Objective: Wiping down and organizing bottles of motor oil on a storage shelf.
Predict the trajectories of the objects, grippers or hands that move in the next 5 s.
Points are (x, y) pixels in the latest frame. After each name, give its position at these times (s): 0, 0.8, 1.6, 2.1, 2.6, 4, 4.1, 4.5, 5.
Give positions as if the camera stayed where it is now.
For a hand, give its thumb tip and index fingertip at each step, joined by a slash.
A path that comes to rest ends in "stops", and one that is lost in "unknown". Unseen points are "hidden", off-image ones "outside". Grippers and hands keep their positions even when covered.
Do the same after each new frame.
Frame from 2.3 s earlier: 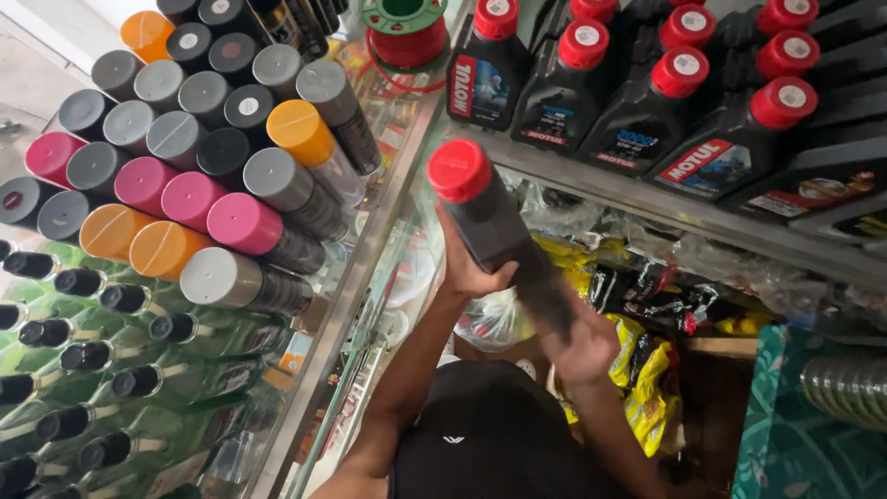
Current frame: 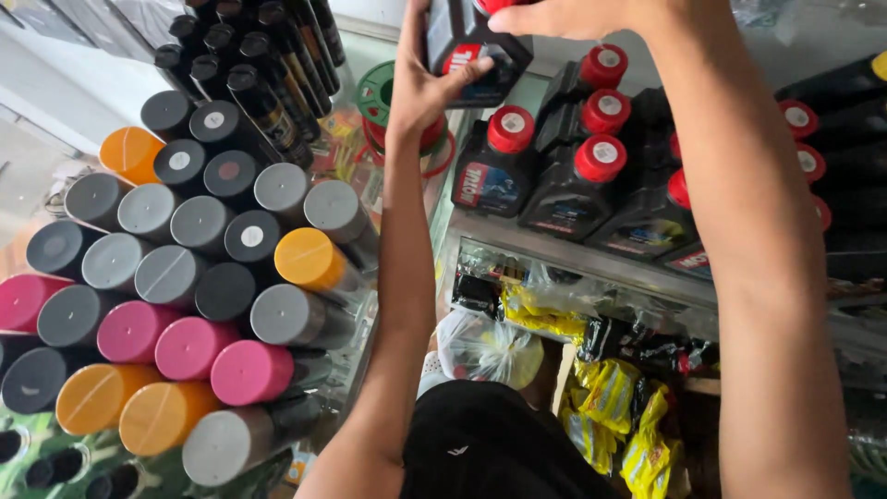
black Motul oil bottle with plain red cap: (478, 49) (516, 100) (514, 106) (511, 113) (511, 110) (520, 100) stops
dark Motul Scooter oil bottle with stickered red cap: (575, 194) (575, 194) (575, 194) (575, 194) (575, 194) (575, 194) (575, 194) (572, 207) (575, 216)
left hand: (491, 66)/outside (483, 124)/(508, 84) (485, 123)/(500, 97) (499, 198)/(486, 100) (498, 190)/(487, 97) (509, 207)/(461, 165) (527, 226)/(474, 181) (543, 253)/(522, 211) (572, 251)/(548, 198)
right hand: (503, 24)/(512, 15) (534, 109)/(532, 75) (539, 115)/(528, 80) (540, 148)/(519, 77) (525, 175)/(514, 75) (596, 200)/(607, 140) (590, 207)/(599, 144) (589, 217)/(603, 160) (592, 238)/(604, 189)

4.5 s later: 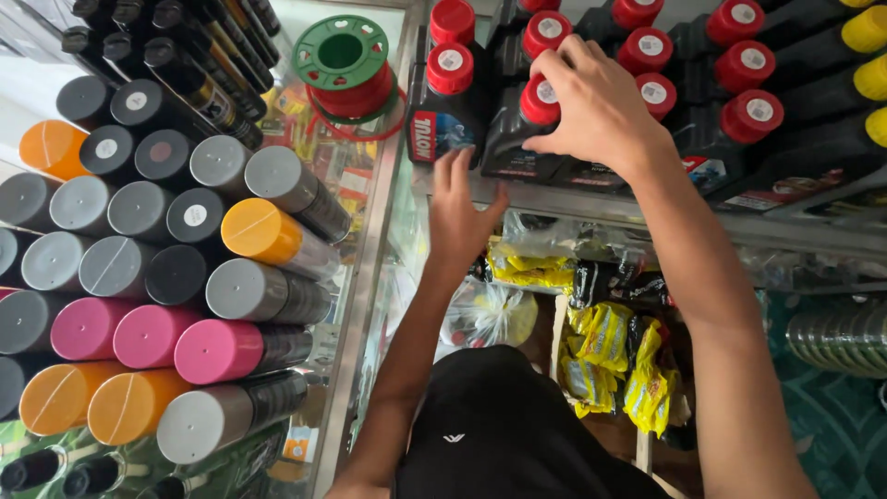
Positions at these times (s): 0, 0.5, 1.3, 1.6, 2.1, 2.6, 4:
dark Motul Scooter oil bottle with stickered red cap: (523, 136) (525, 144) (537, 217) (527, 217) (545, 246) (616, 304) (589, 320)
dark gray wiping cloth: hidden hidden (594, 147) (602, 193) (597, 247) hidden hidden
left hand: (499, 187)/(470, 147) (530, 181)/(494, 129) (531, 250)/(515, 194) (524, 244)/(510, 203) (540, 257)/(529, 225) (617, 322)/(586, 291) (525, 314)/(538, 279)
right hand: (540, 143)/(541, 79) (542, 162)/(544, 107) (548, 180)/(565, 105) (604, 201)/(634, 153) (577, 263)/(577, 221) (628, 349)/(649, 286) (530, 365)/(552, 305)

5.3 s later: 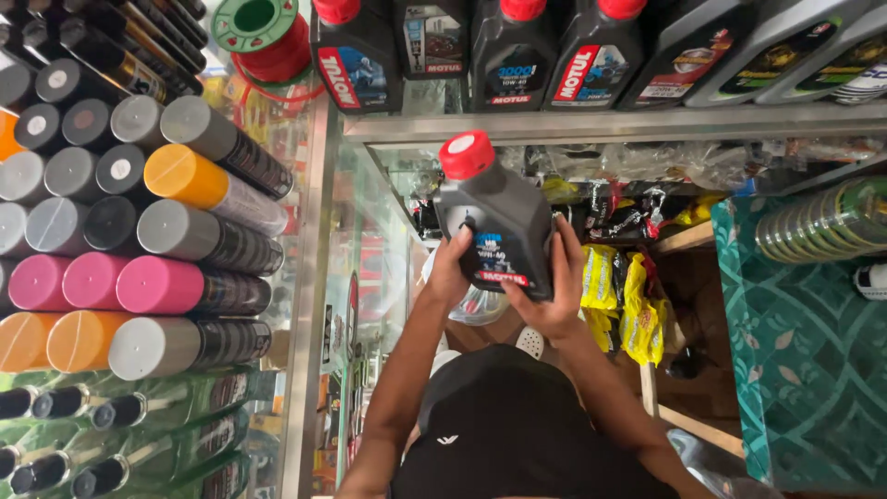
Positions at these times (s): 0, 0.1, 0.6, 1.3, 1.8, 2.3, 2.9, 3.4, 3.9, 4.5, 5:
dark Motul Scooter oil bottle with stickered red cap: (496, 225) (491, 225) (479, 226) (482, 231) (467, 225) (474, 229) (526, 182) (487, 219) (486, 226) (490, 219) (543, 217)
left hand: (466, 233)/(477, 220) (463, 234)/(469, 219) (458, 235)/(461, 217) (494, 261)/(468, 217) (446, 233)/(447, 214) (445, 235)/(455, 216) (563, 242)/(465, 152) (476, 263)/(486, 231) (464, 260)/(490, 220) (459, 257)/(487, 212) (539, 276)/(514, 181)
right hand: (499, 281)/(555, 232) (495, 285)/(550, 237) (497, 344)/(521, 255) (479, 255)/(505, 174) (482, 321)/(515, 248) (482, 290)/(530, 216) (547, 227)/(578, 211) (523, 259)/(541, 151) (508, 276)/(531, 181) (522, 267)/(544, 216) (537, 283)/(571, 230)

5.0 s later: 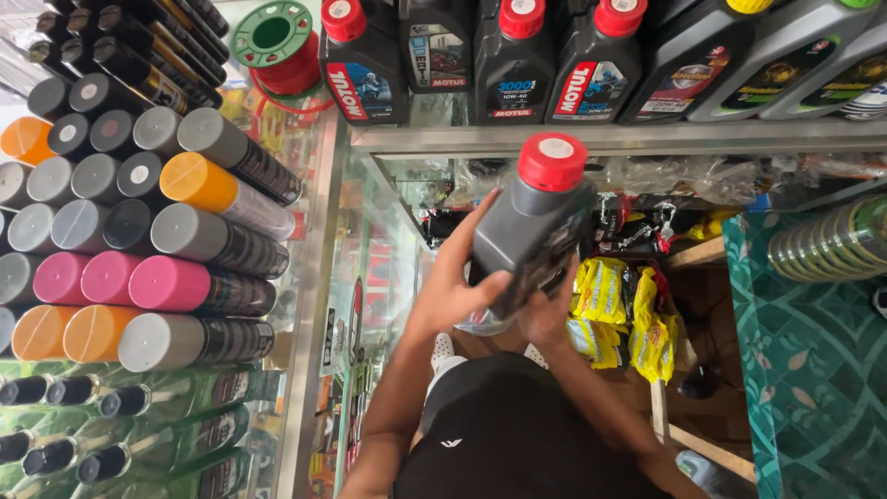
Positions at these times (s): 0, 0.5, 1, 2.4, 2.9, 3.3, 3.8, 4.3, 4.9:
dark Motul Scooter oil bottle with stickered red cap: (529, 233) (484, 235) (469, 250) (470, 255) (475, 254) (469, 248) (470, 225) (463, 255) (450, 248)
dark gray wiping cloth: hidden hidden hidden (506, 276) (517, 214) (518, 232) (520, 252) hidden hidden
left hand: (518, 289)/(497, 198) (486, 257)/(458, 209) (451, 254)/(452, 246) (480, 277)/(465, 242) (474, 268)/(463, 235) (451, 261)/(450, 243) (496, 261)/(455, 211) (464, 284)/(482, 238) (440, 292)/(463, 243)
right hand: (526, 297)/(563, 246) (512, 296)/(534, 205) (506, 335)/(513, 246) (488, 318)/(502, 242) (492, 306)/(504, 212) (471, 321)/(514, 250) (488, 306)/(521, 249) (473, 346)/(476, 220) (454, 361)/(440, 271)

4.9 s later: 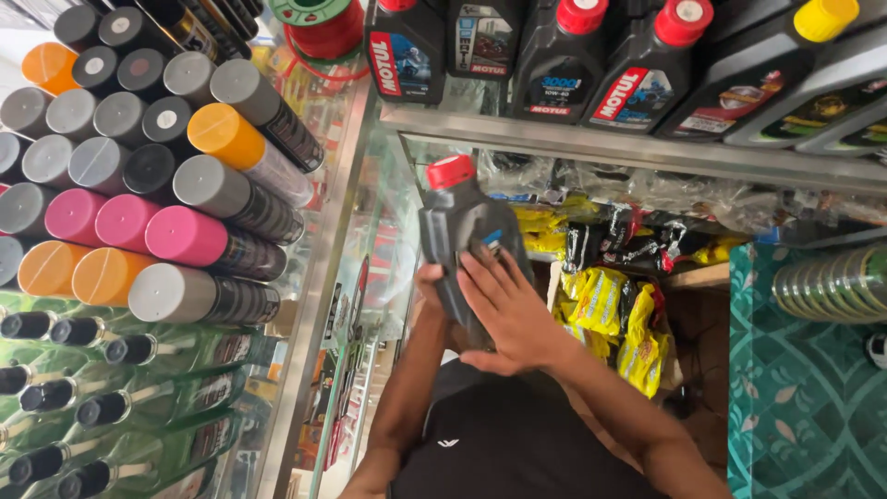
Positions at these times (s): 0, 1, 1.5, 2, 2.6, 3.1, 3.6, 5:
dark Motul Scooter oil bottle with stickered red cap: (468, 243) (433, 214) (423, 235) (428, 223) (437, 202) (469, 204) (497, 182) (465, 214)
dark gray wiping cloth: hidden hidden hidden (455, 228) (501, 225) (515, 242) (528, 257) hidden
left hand: (452, 284)/(482, 240) (440, 252)/(372, 211) (432, 239)/(392, 206) (451, 253)/(413, 212) (438, 221)/(419, 189) (466, 227)/(448, 183) (539, 235)/(442, 150) (461, 257)/(477, 237)
right hand: (462, 355)/(463, 263) (471, 258)/(478, 229) (456, 312)/(467, 215) (440, 272)/(451, 175) (469, 299)/(485, 226) (482, 284)/(500, 212) (492, 258)/(532, 217) (530, 288)/(494, 258)

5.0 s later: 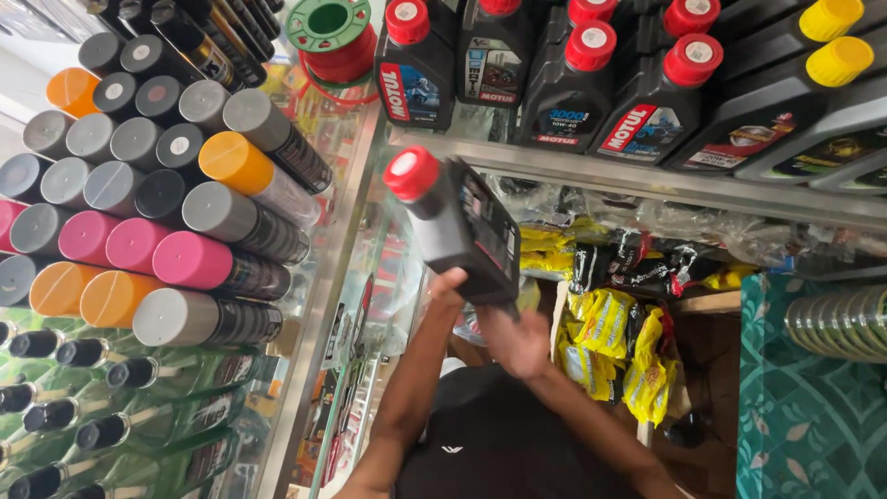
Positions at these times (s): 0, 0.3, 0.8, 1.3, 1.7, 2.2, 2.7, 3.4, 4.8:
dark Motul Scooter oil bottle with stickered red cap: (464, 229) (475, 242) (496, 258) (495, 265) (507, 280) (546, 263) (507, 159) (469, 92) (487, 87)
dark gray wiping cloth: hidden hidden (531, 235) (519, 234) (524, 226) (583, 276) (546, 134) (481, 22) outside
left hand: (460, 271)/(477, 252) (497, 293)/(453, 222) (515, 315)/(471, 214) (507, 310)/(475, 226) (544, 332)/(484, 234) (545, 294)/(499, 230) (548, 199)/(455, 157) (503, 145)/(433, 110) (512, 130)/(445, 105)
right hand: (526, 306)/(491, 275) (578, 275)/(509, 273) (494, 297)/(530, 196) (473, 285)/(511, 198) (511, 277)/(504, 224) (532, 303)/(576, 242) (491, 181)/(525, 132) (471, 103)/(486, 40) (522, 16)/outside

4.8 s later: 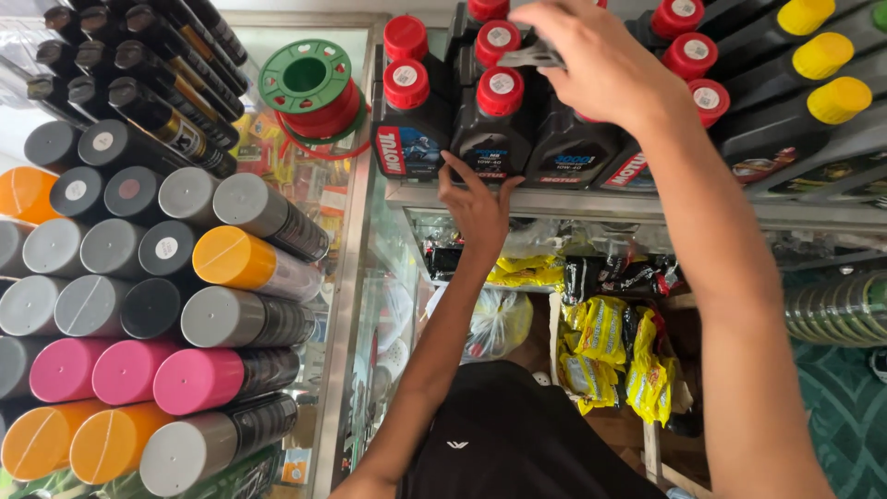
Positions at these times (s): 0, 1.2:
dark gray wiping cloth: (529, 55) (465, 64)
left hand: (521, 174)/(449, 158) (522, 141)/(471, 102)
right hand: (546, 74)/(515, 19) (541, 65)/(479, 48)

